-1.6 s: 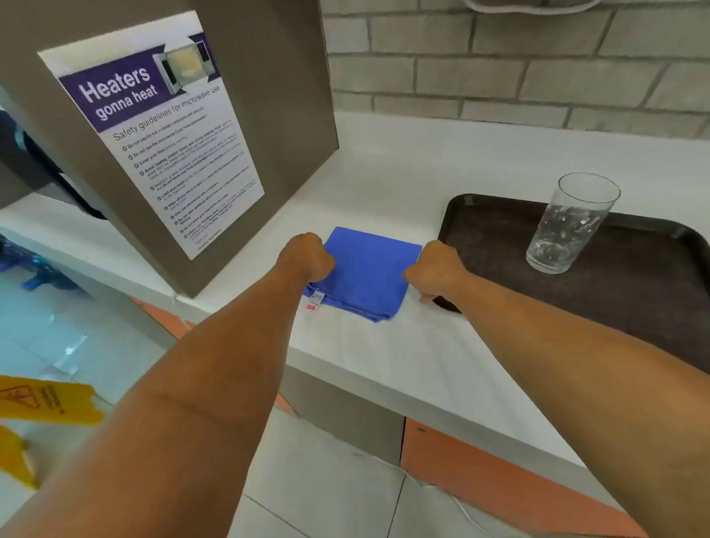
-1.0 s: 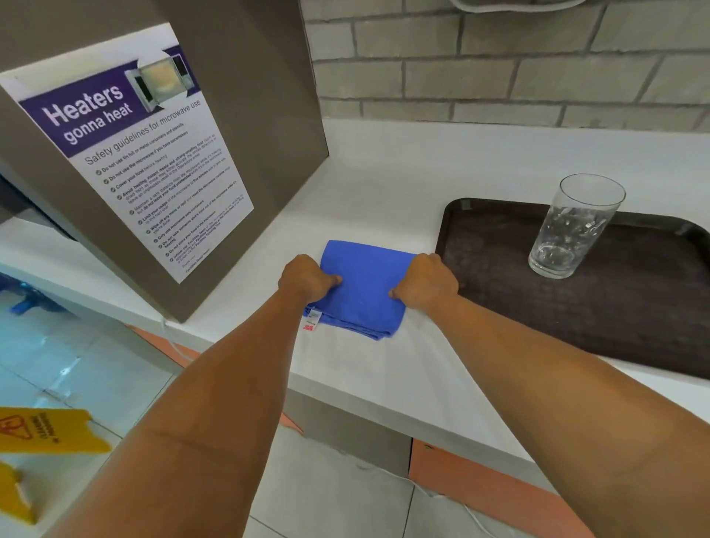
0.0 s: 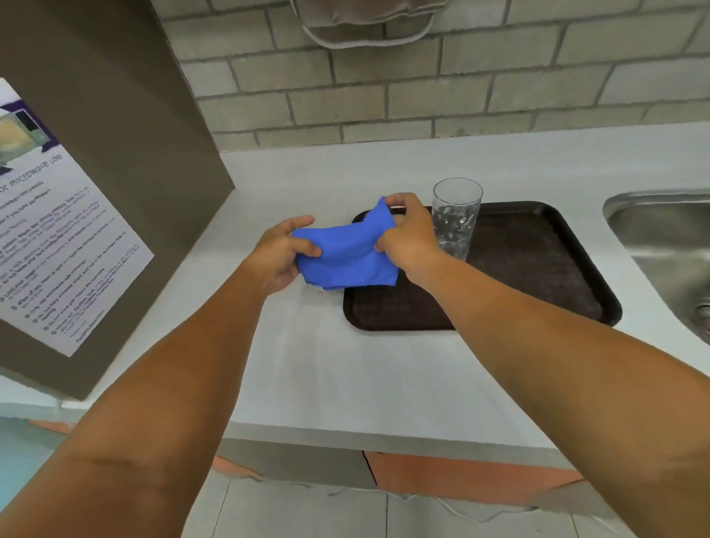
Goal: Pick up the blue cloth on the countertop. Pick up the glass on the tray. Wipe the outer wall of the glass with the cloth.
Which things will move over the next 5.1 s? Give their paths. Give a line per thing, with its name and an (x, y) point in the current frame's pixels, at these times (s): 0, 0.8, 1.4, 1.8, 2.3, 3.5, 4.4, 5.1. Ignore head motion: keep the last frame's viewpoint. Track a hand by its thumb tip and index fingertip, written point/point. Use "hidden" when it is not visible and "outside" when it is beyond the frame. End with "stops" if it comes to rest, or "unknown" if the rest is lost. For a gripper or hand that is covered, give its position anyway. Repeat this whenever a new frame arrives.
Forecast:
blue cloth: (347, 253) (394, 242) (394, 251) (387, 215) (449, 149) (464, 149) (459, 158) (464, 187)
clear drinking glass: (455, 220) (455, 220) (450, 224) (451, 219) (461, 166) (477, 163) (488, 155) (481, 185)
left hand: (319, 256)/(317, 222) (379, 237)/(366, 236) (390, 220)/(381, 227) (374, 187)/(370, 200) (466, 156)/(438, 189) (471, 80)/(451, 51) (462, 88)/(472, 98) (454, 142)/(423, 116)
right hand: (384, 246)/(379, 210) (458, 203)/(439, 190) (440, 249)/(453, 213) (443, 218)/(451, 210) (455, 154)/(436, 171) (499, 106)/(447, 146) (522, 101)/(455, 143) (484, 145)/(458, 179)

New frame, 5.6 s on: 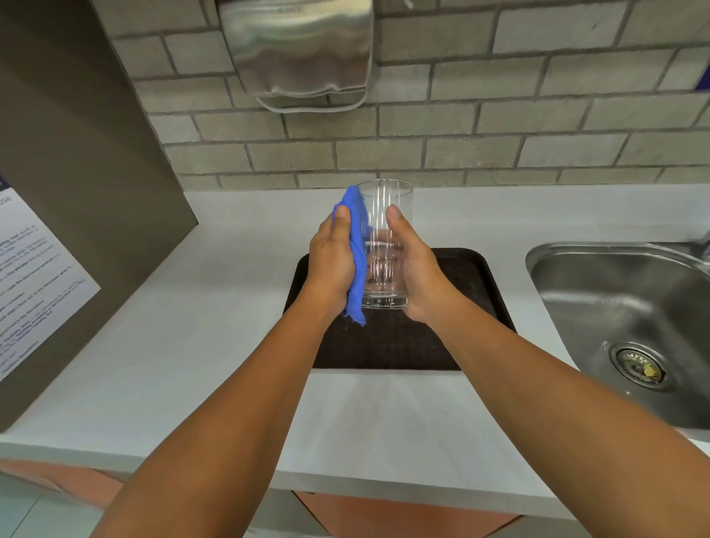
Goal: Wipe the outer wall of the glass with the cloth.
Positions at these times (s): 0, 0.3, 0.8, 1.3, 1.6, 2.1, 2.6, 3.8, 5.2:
blue cloth: (357, 253) (372, 234) (359, 249) (363, 240) (365, 244) (359, 246) (364, 244) (363, 252) (365, 253)
left hand: (342, 209)/(351, 207) (359, 197)/(344, 173) (338, 206)/(351, 210) (347, 199)/(340, 184) (352, 199)/(346, 186) (341, 201)/(356, 204) (342, 206)/(344, 204) (343, 211)/(354, 211) (350, 208)/(369, 215)
right hand: (382, 211)/(359, 238) (380, 195)/(363, 226) (390, 201)/(377, 231) (378, 206)/(359, 232) (386, 206)/(359, 231) (392, 201)/(360, 231) (367, 209)/(370, 238) (393, 212)/(375, 242) (404, 210)/(362, 243)

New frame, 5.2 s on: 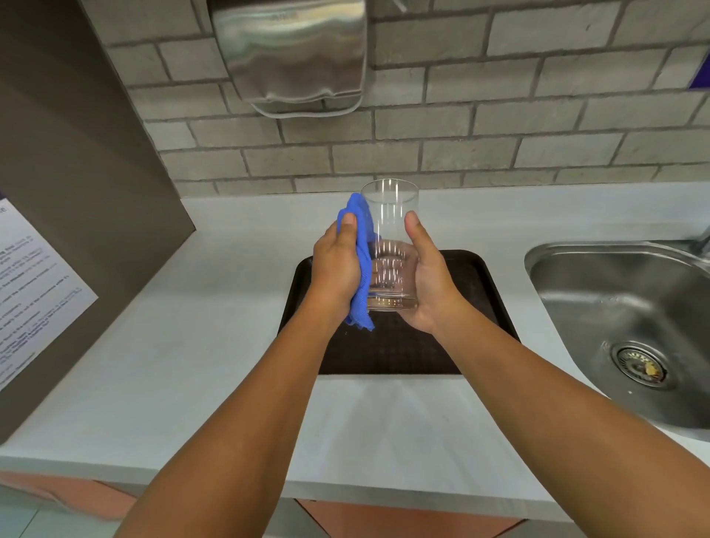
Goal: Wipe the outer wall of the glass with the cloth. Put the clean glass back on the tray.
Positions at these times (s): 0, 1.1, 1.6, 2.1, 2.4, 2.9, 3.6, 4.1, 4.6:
blue cloth: (363, 258) (355, 268) (366, 255) (366, 261) (360, 255) (320, 286) (315, 306) stops
clear drinking glass: (392, 244) (383, 240) (394, 243) (382, 250) (387, 246) (378, 258) (392, 279) stops
left hand: (346, 213)/(366, 220) (341, 223)/(364, 233) (348, 211)/(358, 209) (336, 219)/(350, 227) (340, 213)/(355, 219) (301, 253)/(329, 262) (299, 279)/(315, 277) stops
right hand: (401, 215)/(360, 248) (382, 209)/(360, 244) (395, 211)/(368, 244) (371, 226)/(365, 255) (365, 227)/(370, 246) (364, 247)/(372, 251) (369, 285)/(399, 264) (366, 297)/(395, 269) (334, 278)/(342, 274)

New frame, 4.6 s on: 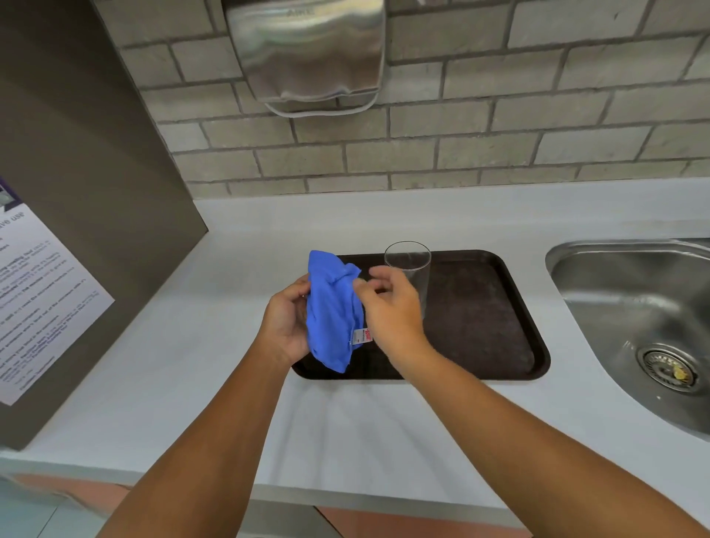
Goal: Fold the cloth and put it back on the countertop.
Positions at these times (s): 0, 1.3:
blue cloth: (333, 310) (219, 364)
left hand: (320, 282)/(337, 279) (188, 360)/(190, 332)
right hand: (353, 282)/(362, 278) (260, 330)/(244, 321)

